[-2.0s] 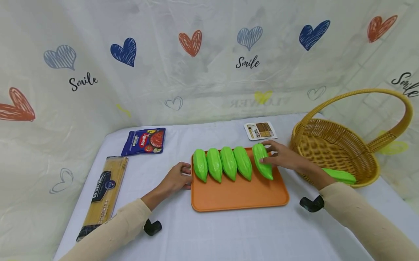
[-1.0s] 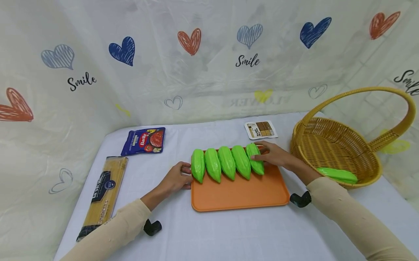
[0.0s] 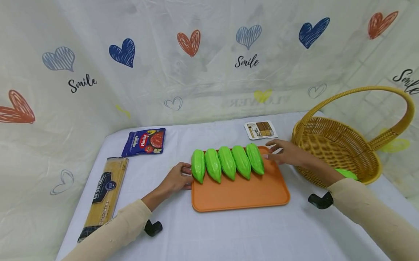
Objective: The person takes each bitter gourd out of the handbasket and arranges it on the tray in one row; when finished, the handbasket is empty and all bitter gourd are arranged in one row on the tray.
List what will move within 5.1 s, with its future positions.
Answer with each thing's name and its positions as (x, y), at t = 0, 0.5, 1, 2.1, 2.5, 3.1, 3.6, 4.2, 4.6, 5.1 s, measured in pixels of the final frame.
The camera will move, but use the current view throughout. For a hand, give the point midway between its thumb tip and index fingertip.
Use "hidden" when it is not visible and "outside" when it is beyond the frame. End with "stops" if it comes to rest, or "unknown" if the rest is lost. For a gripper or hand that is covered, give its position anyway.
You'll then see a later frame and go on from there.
green bitter gourd: (344, 174) (344, 174) (344, 174) (331, 165) (335, 165) (335, 163) stops
right hand: (270, 151) (289, 154) (315, 149) (318, 154) (316, 153) (327, 141) (331, 144) (332, 152) (331, 153) (333, 149)

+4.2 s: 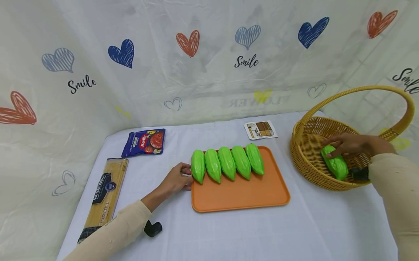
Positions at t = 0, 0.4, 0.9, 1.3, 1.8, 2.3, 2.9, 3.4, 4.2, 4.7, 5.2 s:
green bitter gourd: (335, 162) (334, 162) (335, 160) (334, 155) (332, 153) (330, 154) (319, 158) (305, 160) (279, 160) (272, 160) (269, 159)
right hand: (331, 151) (331, 153) (333, 149) (333, 144) (330, 140) (329, 139) (321, 143) (305, 145) (279, 147) (271, 148) (268, 147)

